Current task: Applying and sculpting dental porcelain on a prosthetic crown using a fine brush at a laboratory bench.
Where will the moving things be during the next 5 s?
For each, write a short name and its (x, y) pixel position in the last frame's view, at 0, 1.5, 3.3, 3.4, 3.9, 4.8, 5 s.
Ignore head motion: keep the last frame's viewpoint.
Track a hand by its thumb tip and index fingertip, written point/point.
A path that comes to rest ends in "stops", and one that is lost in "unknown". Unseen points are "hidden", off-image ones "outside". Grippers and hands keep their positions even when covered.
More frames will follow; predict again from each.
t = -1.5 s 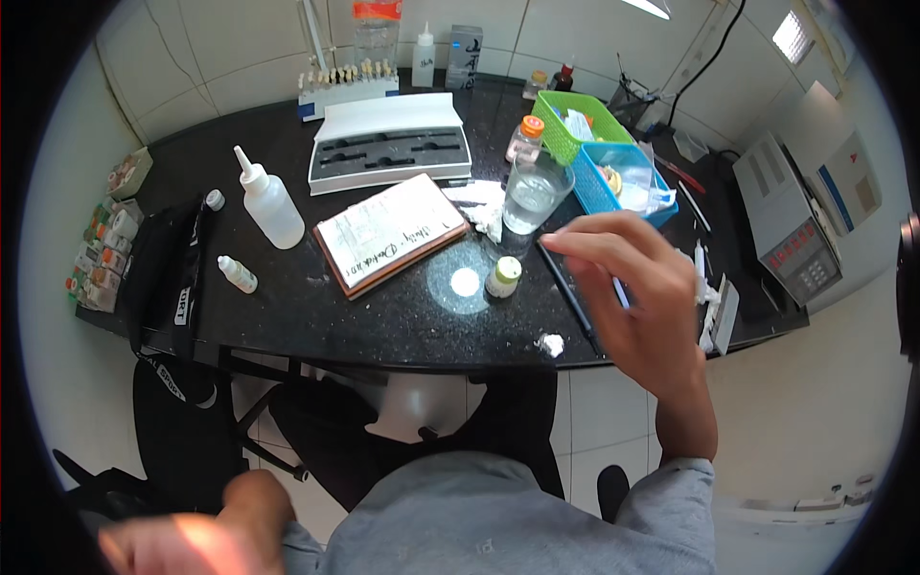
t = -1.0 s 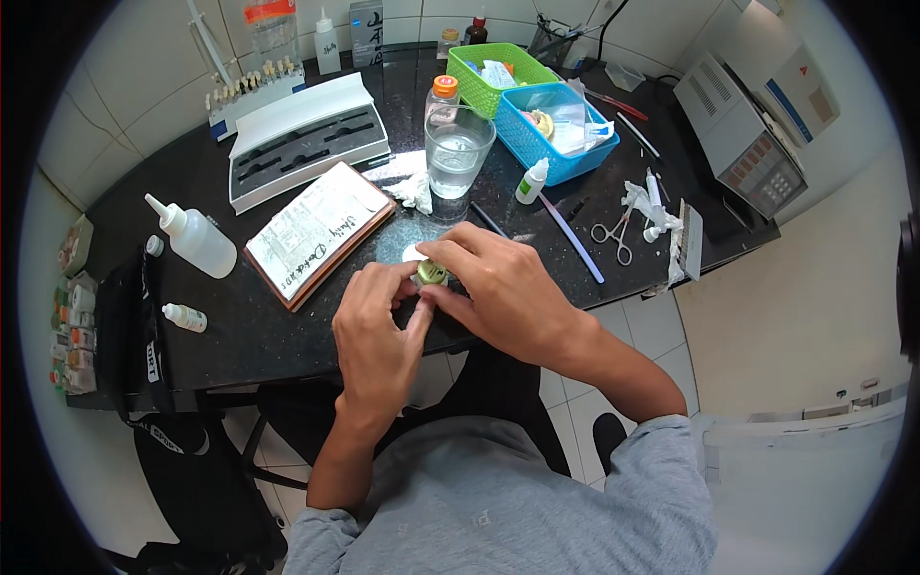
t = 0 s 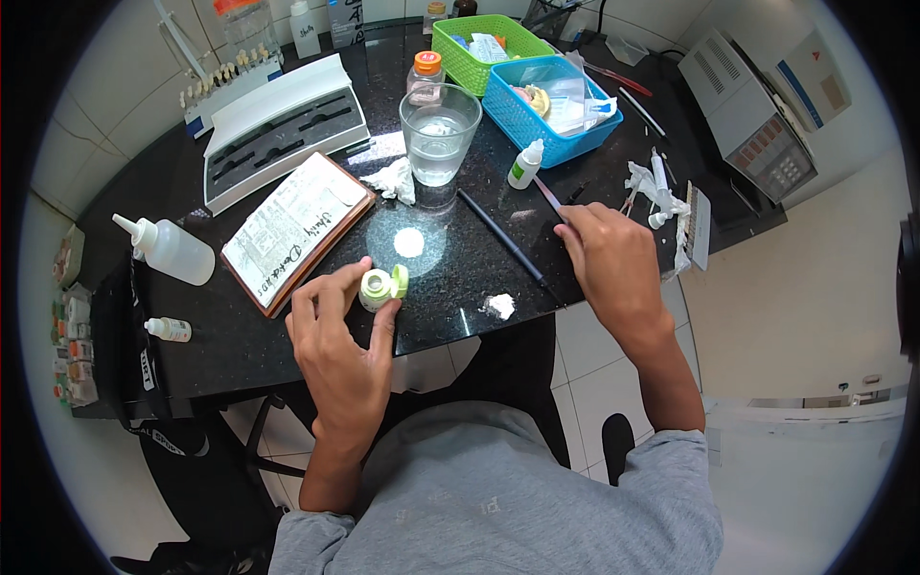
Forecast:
small powder jar with green flip cap: (375, 290) (369, 290) (369, 290) (369, 290) (369, 290) (367, 308) (367, 315)
lilac mixing spatula: (556, 206) (445, 115) (522, 222) (532, 240) (495, 260) (431, 286) (426, 288)
crumpled white tissue: (392, 180) (396, 169) (389, 152) stops
left hand: (387, 304)/(366, 269) (390, 180)/(375, 167) (383, 131)/(373, 89) (472, 242)/(471, 211) (394, 315)/(362, 256) (392, 322)/(369, 286) (389, 330)/(364, 291)
right hand: (562, 227)/(570, 221) (462, 78)/(473, 72) (549, 216)/(531, 193) (535, 229)/(520, 207) (544, 248)/(530, 238) (476, 287)/(451, 276) (471, 290)/(441, 275)

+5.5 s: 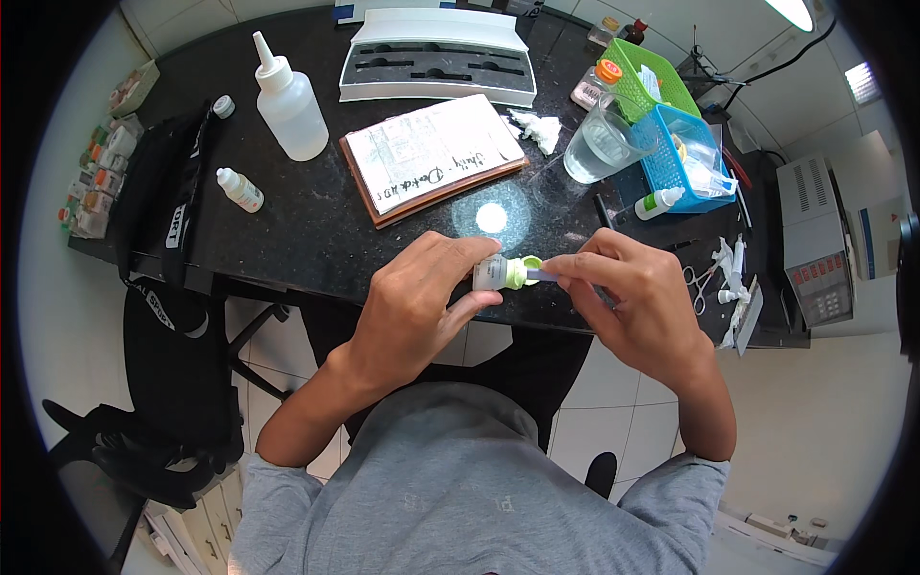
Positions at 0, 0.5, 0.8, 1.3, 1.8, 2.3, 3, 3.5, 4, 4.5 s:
small powder jar with green flip cap: (497, 273) (502, 272) (488, 271) (442, 250) (437, 253) (471, 274) (485, 275) (475, 271) (417, 257) (435, 259)
lilac mixing spatula: (552, 277) (572, 281) (578, 283) (573, 295) (565, 292) (540, 271) (560, 280) (578, 281) (567, 295) (561, 291)
left hand: (494, 303)/(495, 245) (496, 299)/(504, 232) (486, 298)/(491, 232) (445, 273)/(434, 226) (443, 275)/(432, 231) (475, 302)/(454, 224) (488, 302)/(480, 232) (478, 299)/(472, 245) (426, 271)/(431, 225) (462, 276)/(432, 223)
right hand: (571, 286)/(557, 265) (584, 284)/(566, 271) (596, 288)/(579, 275) (592, 300)/(576, 287) (589, 304)/(576, 284) (573, 280)/(554, 261) (570, 283)/(550, 269) (592, 287)/(576, 269) (586, 302)/(570, 281) (587, 307)/(572, 283)

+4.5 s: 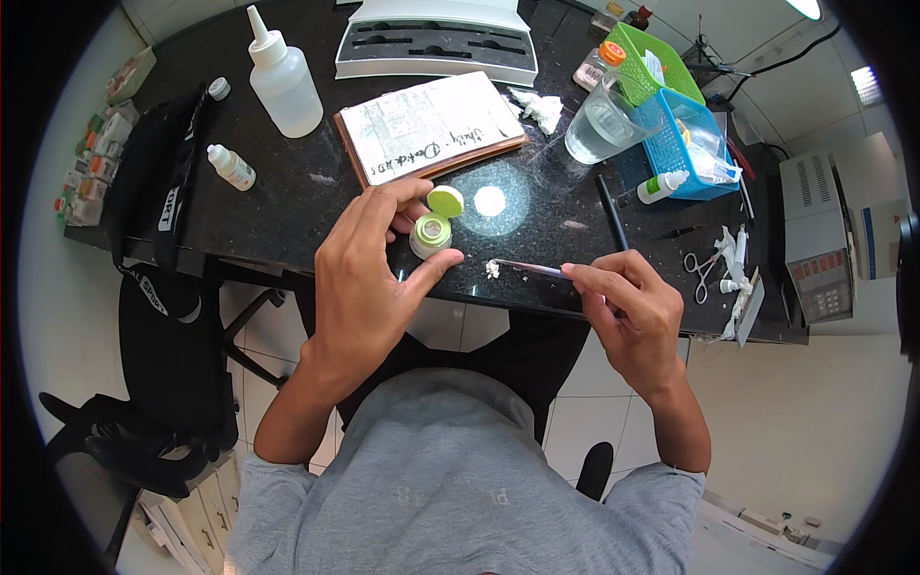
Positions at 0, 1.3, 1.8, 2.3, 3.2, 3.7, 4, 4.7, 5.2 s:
small powder jar with green flip cap: (430, 236) (506, 172) (497, 179) stops
lilac mixing spatula: (561, 273) (589, 326) (568, 337) (536, 321) (579, 319) (594, 324) (597, 327) (539, 306) (528, 309)
translucent squeeze bottle with white nozzle: (285, 88) (285, 88) (285, 88) (291, 85) (363, 320) (390, 326) (397, 327) (377, 321) (374, 322)
left hand: (458, 254)/(428, 199) (499, 204)/(507, 167) (249, 72)/(179, 43) (302, 93)/(264, 62) (360, 352)/(367, 275) (390, 356)/(394, 276) (394, 360)/(403, 275) (384, 352)/(382, 270) (380, 354)/(377, 271)
right hand: (587, 290)/(572, 265) (596, 347)/(597, 320) (571, 352)/(574, 319) (544, 341)/(543, 306) (583, 334)/(589, 303) (598, 339)/(606, 310) (598, 343)/(607, 314) (548, 326)/(549, 298) (543, 333)/(543, 298)

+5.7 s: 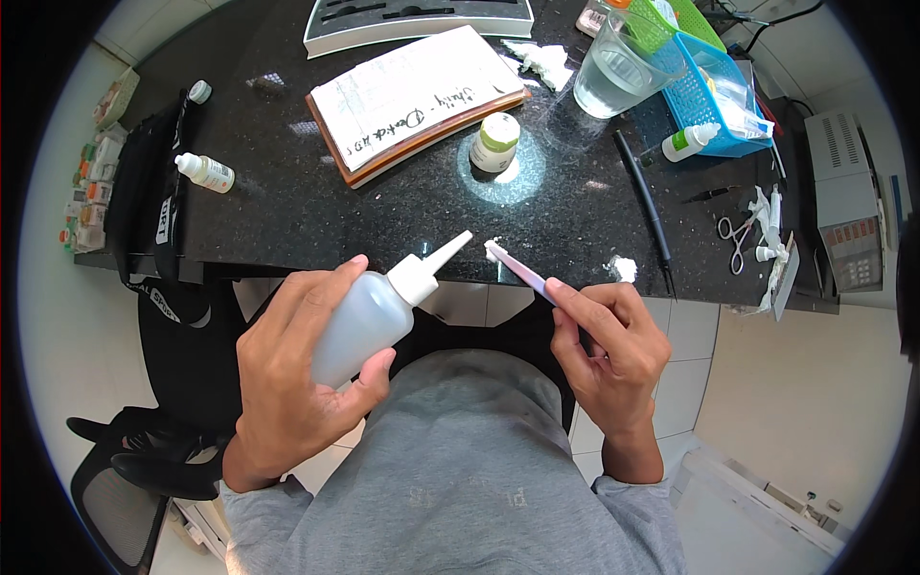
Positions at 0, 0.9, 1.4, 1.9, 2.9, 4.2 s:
small powder jar with green flip cap: (494, 142) (494, 142) (494, 142) (494, 142) (494, 142) (420, 214)
lilac mixing spatula: (545, 287) (547, 281) (569, 300) (538, 295) (541, 289) (543, 288)
translucent squeeze bottle with white nozzle: (365, 318) (233, 91) (245, 98) (256, 96) stops
left hand: (381, 354)/(364, 261) (252, 86)/(198, 66) (260, 88)/(207, 76) (273, 92)/(214, 79) (426, 187)/(430, 130) (423, 233)/(419, 187)
right hand: (562, 316)/(556, 277) (568, 306)/(558, 274) (583, 314)/(582, 281) (557, 328)/(549, 292) (564, 318)/(553, 282) (565, 317)/(554, 283)

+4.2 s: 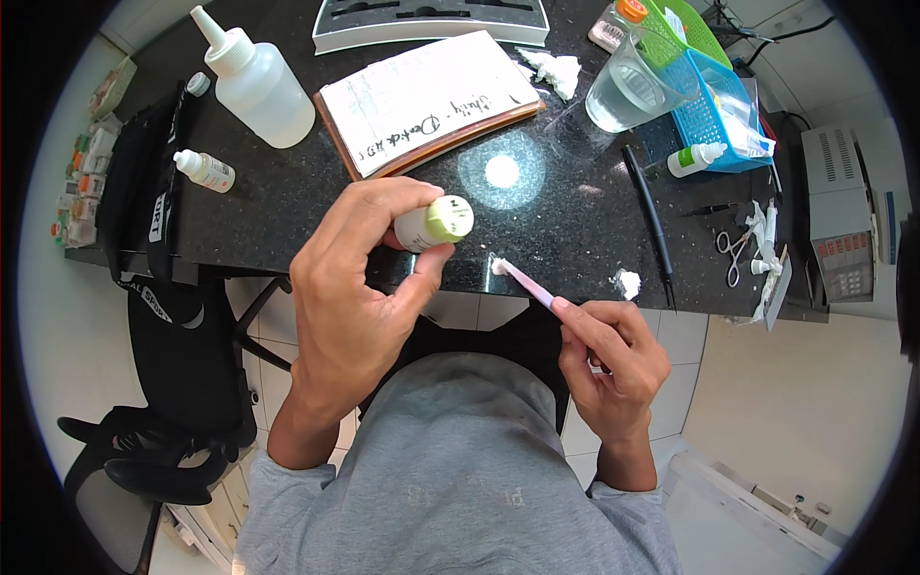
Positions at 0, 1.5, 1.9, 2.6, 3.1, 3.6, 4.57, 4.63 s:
small powder jar with green flip cap: (433, 224) (448, 250) (464, 253) (450, 246) (347, 222) (320, 205) (332, 201) (333, 202)
lilac mixing spatula: (551, 300) (576, 279) (519, 262) (586, 280) (569, 297) (552, 302) stops
left hand: (434, 243)/(434, 197) (440, 273)/(460, 219) (454, 277)/(444, 169) (439, 275)/(449, 175) (365, 242)/(319, 155) (339, 216)/(283, 163) (329, 199)/(323, 158) (329, 200)/(323, 162)
right hand: (569, 328)/(563, 297) (601, 305)/(599, 275) (544, 286)/(540, 266) (591, 288)/(594, 265) (576, 310)/(578, 286) (567, 323)/(561, 302) stops

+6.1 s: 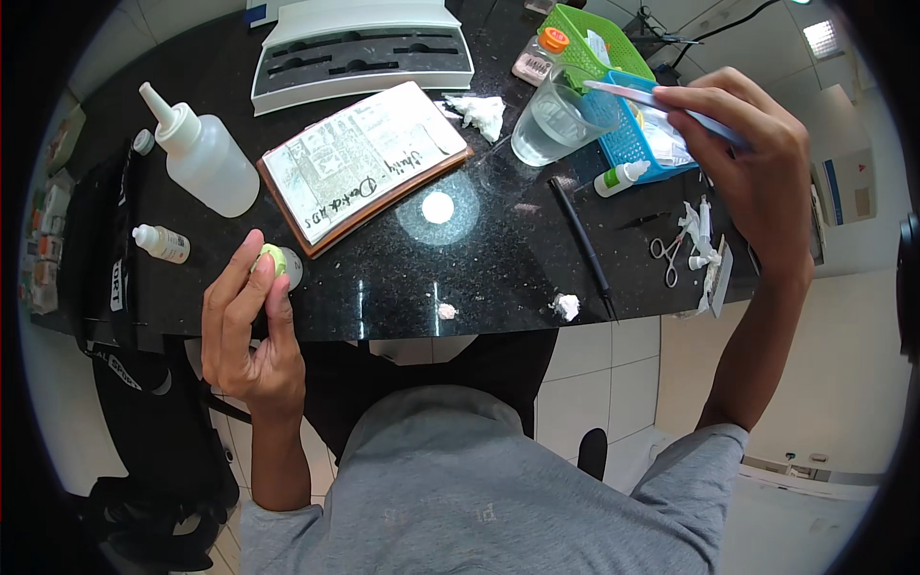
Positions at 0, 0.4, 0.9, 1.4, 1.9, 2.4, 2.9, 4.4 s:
lilac mixing spatula: (664, 105) (514, 335) (516, 333) (661, 244) (660, 100) (606, 289) (508, 336) (497, 341)
right hand: (673, 116)/(665, 95) (528, 351)/(518, 325) (533, 348)/(522, 325) (647, 257)/(655, 233) (677, 106)/(670, 90) (624, 303)/(630, 278) (518, 352)/(518, 334) (507, 356)/(503, 336)

